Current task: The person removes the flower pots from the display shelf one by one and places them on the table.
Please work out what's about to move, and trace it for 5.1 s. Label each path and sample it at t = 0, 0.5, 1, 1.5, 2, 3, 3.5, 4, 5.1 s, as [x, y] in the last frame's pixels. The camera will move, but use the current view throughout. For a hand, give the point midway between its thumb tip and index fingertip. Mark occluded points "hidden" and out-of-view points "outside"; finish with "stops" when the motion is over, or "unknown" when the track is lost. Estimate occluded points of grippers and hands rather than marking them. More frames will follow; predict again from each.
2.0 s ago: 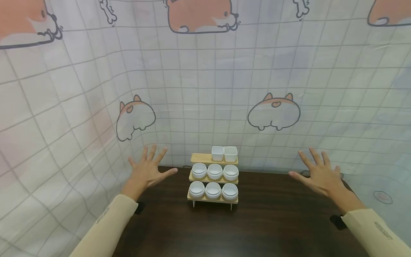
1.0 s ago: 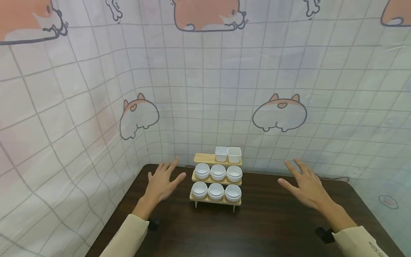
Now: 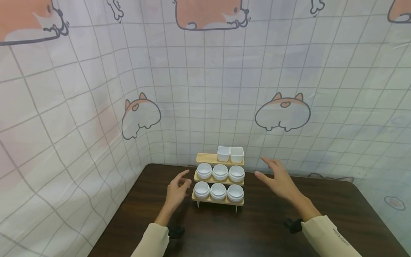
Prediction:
small white square flower pot: [237, 154] [237, 154] [237, 154] [237, 154] [237, 153] [237, 153] [238, 153] [242, 153] [253, 157]
right hand: [256, 163] [247, 156] [240, 150] [236, 149] [234, 148] [235, 149] [236, 150] [239, 149] [249, 152]

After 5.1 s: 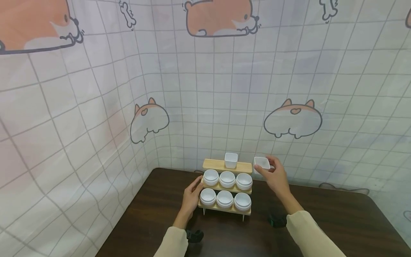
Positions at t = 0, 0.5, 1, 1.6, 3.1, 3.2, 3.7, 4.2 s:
small white square flower pot: [262, 164] [268, 170] [272, 177] [274, 182] [273, 191] stops
right hand: [258, 160] [264, 165] [268, 172] [270, 177] [270, 186] stops

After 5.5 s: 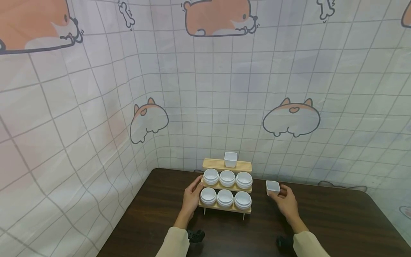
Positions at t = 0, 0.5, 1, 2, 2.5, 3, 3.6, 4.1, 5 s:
right hand: [273, 187] [277, 183] [266, 176] [244, 164] [236, 158] [234, 154] [230, 154] stops

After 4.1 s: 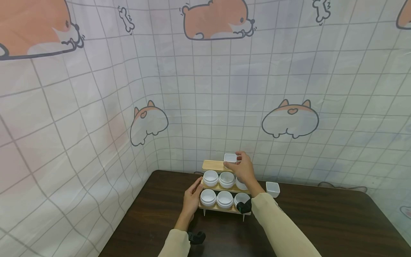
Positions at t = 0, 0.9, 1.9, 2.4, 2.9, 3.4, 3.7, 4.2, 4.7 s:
small white square flower pot: [230, 160] [230, 160] [232, 158] [233, 158] [242, 161] [252, 165] [256, 169] [262, 174] [267, 178]
right hand: [229, 156] [228, 157] [229, 155] [231, 155] [239, 157] [249, 162] [253, 165] [258, 170] [264, 174]

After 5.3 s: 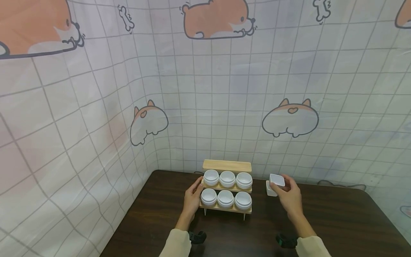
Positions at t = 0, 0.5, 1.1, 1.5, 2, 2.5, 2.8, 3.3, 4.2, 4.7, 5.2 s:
small white square flower pot: [277, 181] [283, 185] [287, 188] [290, 190] [291, 191] [292, 193] [292, 193] [291, 192] stops
right hand: [274, 177] [279, 180] [283, 183] [285, 185] [287, 186] [288, 188] [288, 188] [288, 189] [286, 187] stops

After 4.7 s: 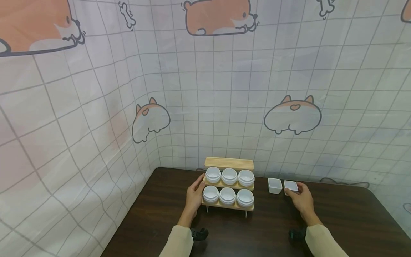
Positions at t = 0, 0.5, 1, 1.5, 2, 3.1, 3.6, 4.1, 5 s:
right hand: [288, 184] [287, 185] [287, 184] [287, 184] [289, 184] [286, 177] [269, 174] [255, 173] [246, 173]

